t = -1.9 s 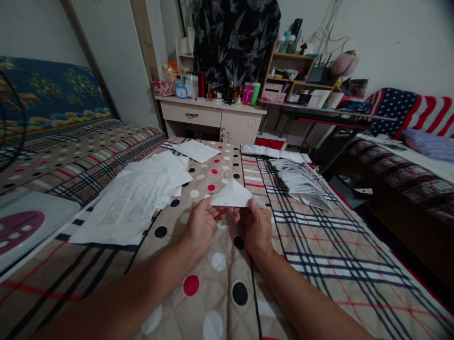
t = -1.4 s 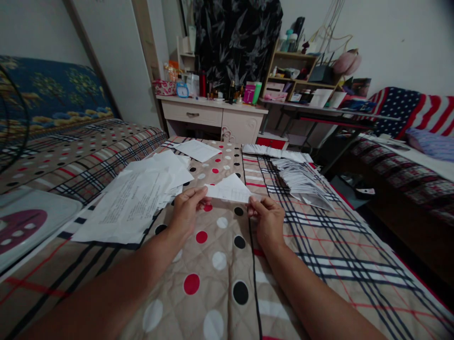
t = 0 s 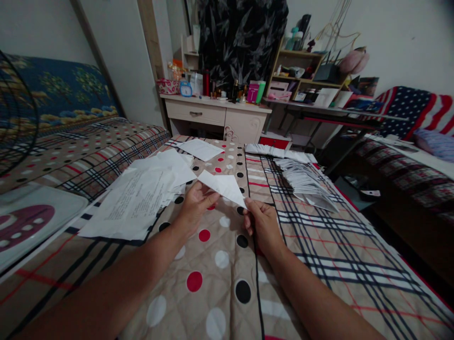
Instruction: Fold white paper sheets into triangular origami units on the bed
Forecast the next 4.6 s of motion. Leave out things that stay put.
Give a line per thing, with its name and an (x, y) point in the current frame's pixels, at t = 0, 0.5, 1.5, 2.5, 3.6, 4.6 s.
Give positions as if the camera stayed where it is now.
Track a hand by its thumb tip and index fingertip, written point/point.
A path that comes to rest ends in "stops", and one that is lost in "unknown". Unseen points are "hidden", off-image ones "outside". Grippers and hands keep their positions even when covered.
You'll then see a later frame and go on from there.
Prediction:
folded white paper origami piece: (225, 186) (225, 187) (223, 186) (226, 222) (242, 211) (234, 207)
left hand: (221, 193)/(216, 182) (221, 193)/(216, 182) (218, 193)/(216, 185) (226, 203)/(227, 213) (223, 217)/(233, 214) (232, 214)/(233, 205)
right hand: (246, 198)/(244, 214) (246, 198)/(244, 214) (243, 199)/(242, 216) (233, 216)/(229, 207) (245, 202)/(244, 210) (239, 207)/(241, 206)

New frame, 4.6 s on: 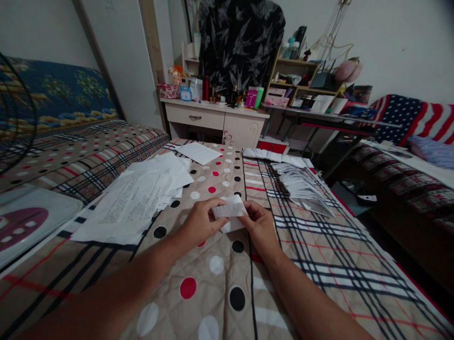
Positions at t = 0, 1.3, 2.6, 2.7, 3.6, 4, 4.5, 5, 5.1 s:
folded white paper origami piece: (230, 212) (229, 223) (225, 223) (225, 223) (233, 223) (234, 218) (228, 217) (226, 215) (234, 209)
left hand: (228, 219)/(229, 210) (227, 209)/(229, 206) (229, 209)/(227, 207) (228, 209)/(226, 207) (230, 210)/(231, 207) (237, 229)/(235, 223) (225, 201)/(223, 214) (233, 227)/(232, 238) (231, 218)/(235, 225)
right hand: (235, 211)/(236, 211) (234, 211)/(238, 222) (228, 217)/(230, 219) (228, 216)/(230, 217) (243, 206)/(244, 211) (245, 205)/(245, 209) (242, 206)/(242, 219) (234, 212)/(229, 214) (240, 208)/(235, 210)

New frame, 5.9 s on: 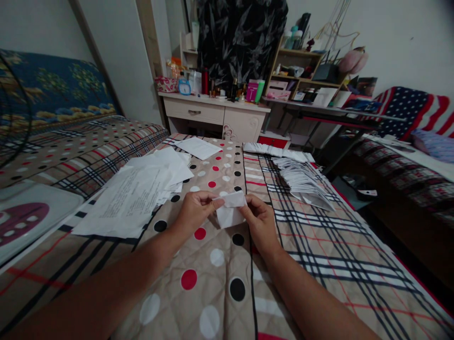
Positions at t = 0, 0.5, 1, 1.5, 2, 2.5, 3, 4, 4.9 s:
folded white paper origami piece: (231, 209) (234, 216) (232, 220) (232, 209) (227, 210) stops
left hand: (225, 200)/(223, 202) (227, 204)/(224, 208) (223, 200)/(215, 216) (227, 205)/(224, 209) (222, 206)/(223, 196) (221, 213)/(223, 197) (218, 212)/(226, 209) (215, 213)/(225, 221) (216, 215)/(224, 224)
right hand: (237, 203)/(235, 204) (248, 199)/(242, 212) (242, 203)/(243, 212) (234, 205)/(235, 204) (237, 206)/(236, 213) (236, 212)/(236, 203) (238, 214)/(237, 212) (245, 220)/(237, 222) (231, 222)/(237, 221)

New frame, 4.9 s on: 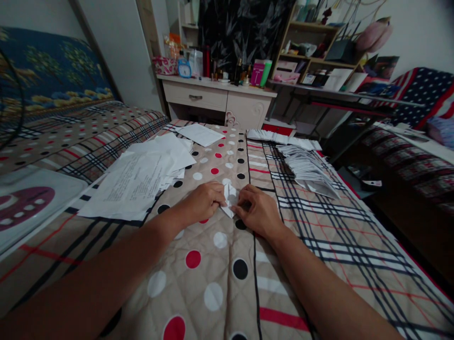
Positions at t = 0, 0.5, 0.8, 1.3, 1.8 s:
left hand: (219, 201)/(227, 209) (227, 206)/(224, 192) (227, 205)/(222, 192) (233, 197)/(228, 191) (233, 196)/(231, 194)
right hand: (234, 208)/(240, 206) (233, 208)/(241, 191) (232, 206)/(241, 203) (236, 199)/(247, 202) (235, 195)/(240, 205)

